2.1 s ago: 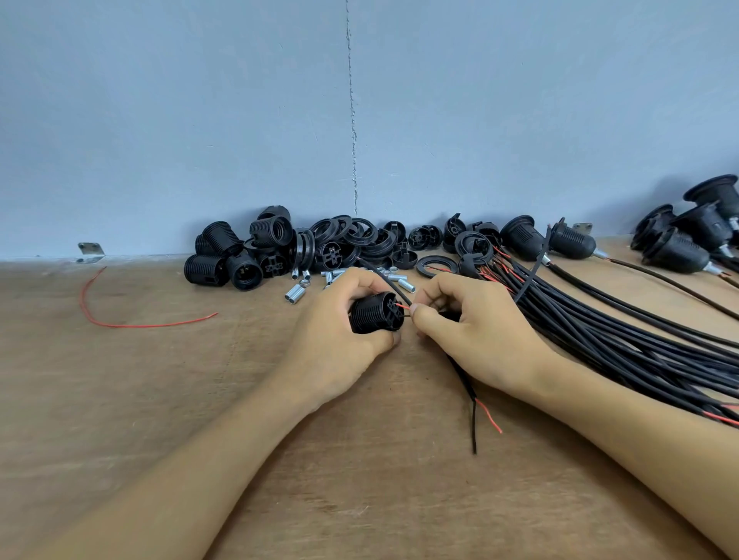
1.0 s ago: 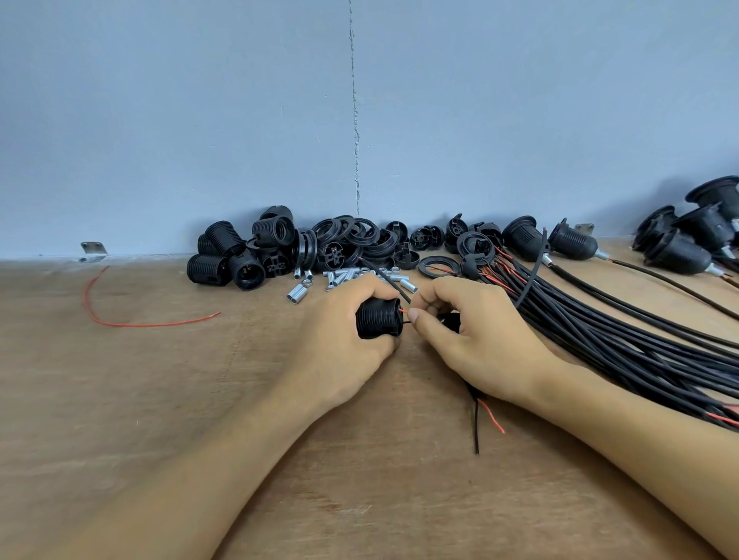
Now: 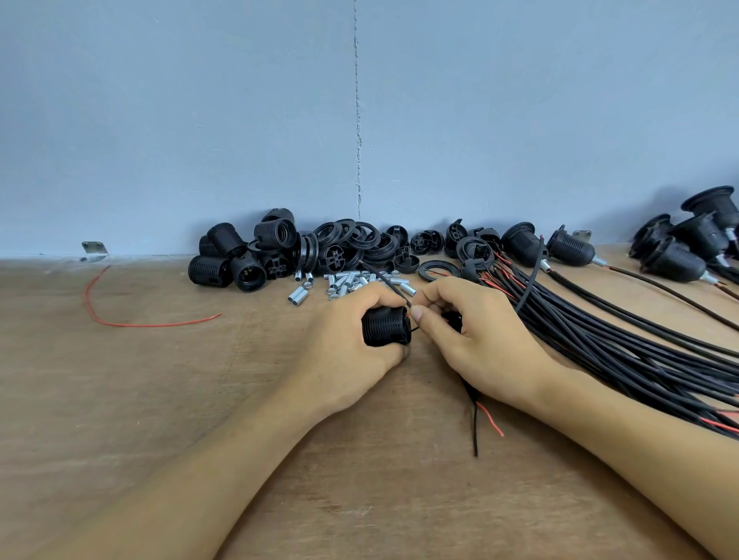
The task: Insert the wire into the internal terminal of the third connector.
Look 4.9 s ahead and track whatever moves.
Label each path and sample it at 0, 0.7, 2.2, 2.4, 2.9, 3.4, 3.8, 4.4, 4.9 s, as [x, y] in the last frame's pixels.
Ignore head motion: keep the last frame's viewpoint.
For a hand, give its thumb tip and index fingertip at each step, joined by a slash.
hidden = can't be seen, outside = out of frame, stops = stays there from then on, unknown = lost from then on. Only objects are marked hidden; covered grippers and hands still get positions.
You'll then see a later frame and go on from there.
black threaded socket body: [386, 327] [388, 329] [375, 320] [361, 298] [380, 304] [380, 304] [378, 294] [385, 290] [385, 296]
black socket cap with metal stem and cable: [451, 320] [451, 323] [454, 314] [436, 307] [419, 312] [415, 313] [417, 298] [412, 306] [411, 308]
left hand: [403, 346]/[410, 312] [408, 348]/[409, 311] [400, 333]/[397, 298] [390, 313]/[364, 279] [398, 324]/[392, 271] [395, 314]/[392, 288] [394, 280]/[390, 272] [424, 315]/[401, 290] [429, 318]/[400, 300]
right hand: [415, 311]/[414, 314] [414, 310]/[414, 320] [411, 318]/[409, 290] [412, 336]/[412, 281] [409, 329]/[397, 286] [403, 326]/[393, 285] [410, 299]/[409, 281] [413, 290]/[409, 296] [415, 293]/[409, 305]

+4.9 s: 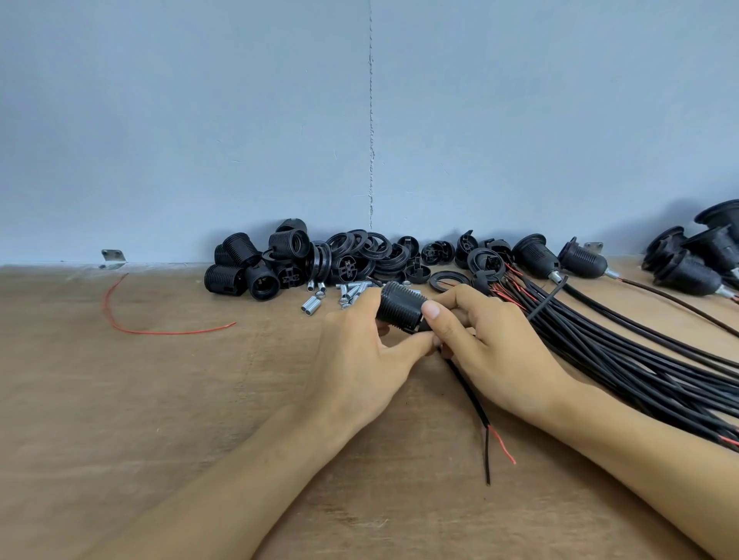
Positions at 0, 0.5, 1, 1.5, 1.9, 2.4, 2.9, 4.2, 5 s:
black threaded socket body: [400, 307] [402, 313] [404, 312] [413, 311] [426, 327] [428, 328] [429, 331] [414, 316] [431, 291]
black socket cap with metal stem and cable: [426, 320] [431, 316] [435, 312] [439, 309] [451, 321] [454, 323] [457, 326] [445, 322] [459, 295]
black plastic ring: [450, 281] [450, 281] [450, 281] [450, 281] [450, 281] [444, 274] [436, 232] [395, 304] [405, 290]
left hand: [444, 330]/[414, 311] [441, 341]/[420, 317] [442, 336]/[420, 317] [434, 332]/[413, 302] [439, 342]/[419, 323] [431, 344]/[419, 320] [437, 349]/[417, 309] [389, 307]/[403, 304] [387, 311]/[405, 300]
right hand: [430, 305]/[423, 316] [422, 314]/[397, 298] [424, 309]/[405, 309] [440, 294]/[418, 289] [458, 286]/[442, 283] [456, 283]/[453, 276] [457, 224]/[450, 233] [428, 336]/[417, 290] [451, 296]/[434, 294]

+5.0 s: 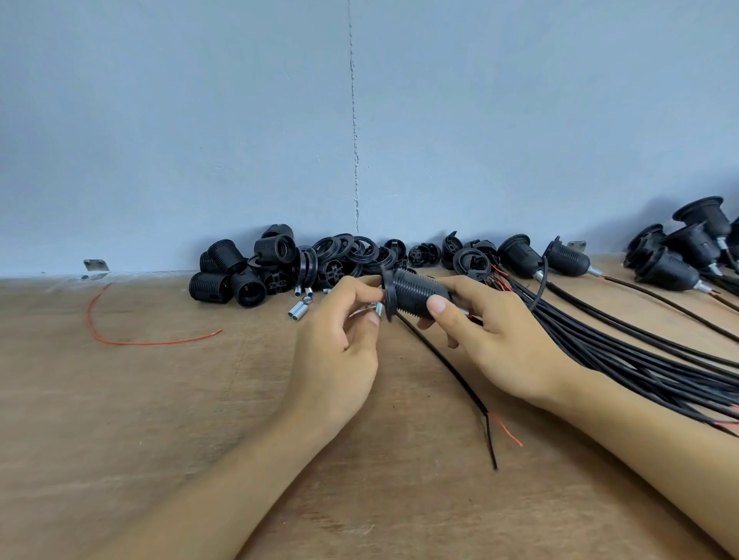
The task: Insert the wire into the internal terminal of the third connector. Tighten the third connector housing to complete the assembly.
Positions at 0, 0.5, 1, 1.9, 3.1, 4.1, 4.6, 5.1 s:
black threaded socket body: [415, 294] [408, 312] [406, 306] [406, 311] [404, 317] [404, 320] [413, 300] [416, 304]
black socket cap with metal stem and cable: [442, 298] [437, 314] [438, 308] [437, 311] [435, 317] [433, 317] [441, 302] [443, 303]
black plastic ring: [388, 294] [387, 305] [387, 299] [386, 309] [385, 318] [387, 322] [392, 300] [399, 301]
left hand: [372, 316]/[389, 304] [382, 308]/[386, 315] [373, 325]/[394, 287] [375, 314]/[396, 287] [366, 273]/[411, 295] [379, 286]/[394, 289] [371, 282]/[406, 290] [358, 279]/[398, 296]
right hand: [434, 299]/[418, 297] [425, 322]/[407, 293] [429, 307]/[415, 299] [426, 319]/[411, 293] [421, 322]/[408, 295] [420, 322]/[407, 296] [432, 309]/[418, 285] [436, 306]/[424, 285]

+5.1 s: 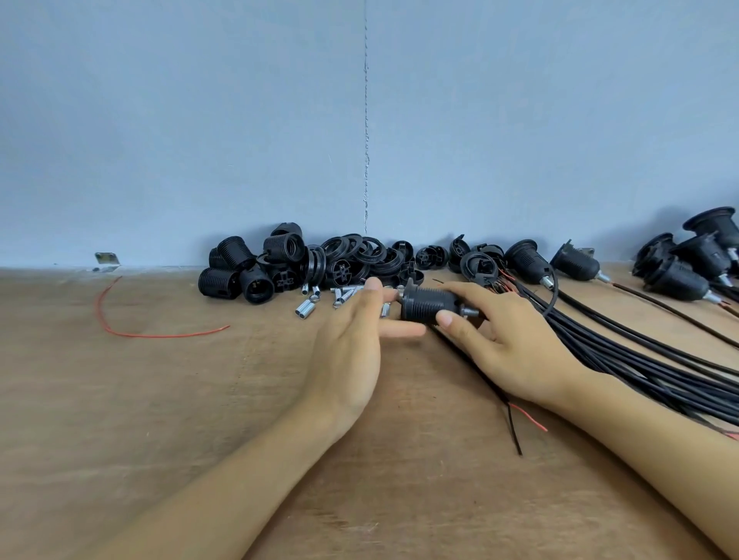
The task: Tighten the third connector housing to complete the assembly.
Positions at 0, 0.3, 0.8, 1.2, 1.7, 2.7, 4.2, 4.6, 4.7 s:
black threaded socket body: [424, 305] [422, 308] [423, 306] [415, 291] [510, 209] hidden [516, 259] stops
black socket cap with metal stem and cable: [450, 305] [447, 306] [450, 307] [444, 298] [530, 216] hidden [530, 269] stops
black plastic ring: [408, 301] [403, 308] [406, 305] [397, 290] [496, 206] hidden [508, 253] stops
small threaded metal tube: hidden hidden hidden hidden hidden hidden [401, 298] [383, 310] [380, 312]
left hand: [367, 278]/[406, 297] [365, 273]/[393, 282] [355, 276]/[390, 311] [365, 276]/[398, 317] [373, 277]/[419, 326] [388, 288]/[418, 334] [357, 332]/[367, 320] [334, 317]/[340, 301] [334, 315]/[343, 303]
right hand: [444, 307]/[432, 287] [440, 315]/[425, 291] [437, 317]/[427, 288] [437, 304]/[429, 271] [514, 223]/[535, 202] [511, 251]/[510, 246] [409, 295]/[412, 289] [375, 316]/[369, 302] [366, 323]/[356, 309]

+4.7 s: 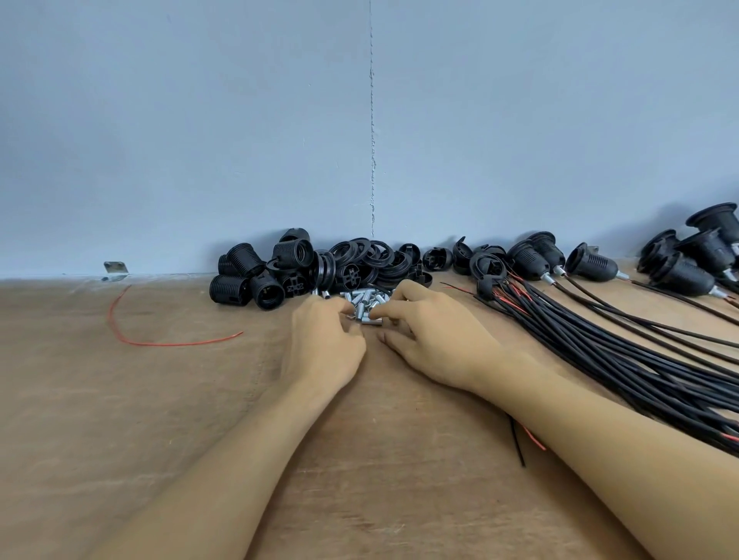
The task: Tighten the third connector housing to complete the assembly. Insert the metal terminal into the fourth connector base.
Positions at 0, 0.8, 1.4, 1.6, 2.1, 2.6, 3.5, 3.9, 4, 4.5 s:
small threaded metal tube: [392, 315] [378, 328] [387, 317] [387, 308] [389, 305] [383, 304] stops
left hand: [346, 319]/[355, 306] [356, 319]/[361, 325] [372, 302]/[386, 299] [369, 310]/[380, 304] [375, 309]/[381, 305] [377, 309]/[382, 303] [374, 306]/[380, 303] [372, 301]/[376, 302] [372, 301]/[375, 302] [373, 310]/[376, 298]
right hand: [379, 326]/[368, 313] [383, 328]/[381, 324] [393, 316]/[392, 311] [392, 311]/[391, 305] [389, 308]/[385, 302] [385, 300]/[386, 306] [389, 302]/[382, 300] [389, 303]/[380, 295] [389, 302]/[380, 297] [387, 289]/[395, 322]

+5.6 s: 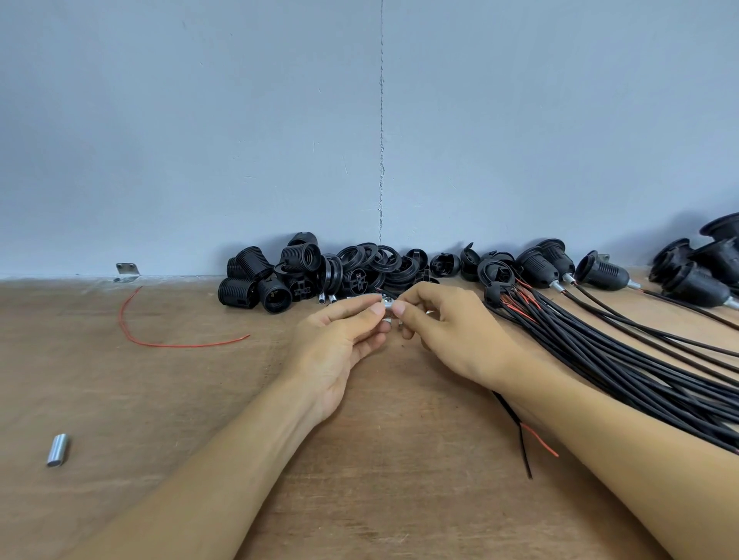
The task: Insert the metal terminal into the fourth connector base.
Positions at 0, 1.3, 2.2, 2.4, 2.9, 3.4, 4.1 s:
small threaded metal tube: [389, 306] [404, 310] stops
left hand: [383, 312]/[382, 299] [394, 320]/[392, 307] [396, 323]/[396, 308] stops
right hand: [393, 304]/[395, 319] [407, 286]/[412, 322] [402, 294]/[410, 327] [399, 299]/[407, 316] [402, 291]/[405, 319] [400, 294]/[406, 323] [401, 292]/[406, 329]

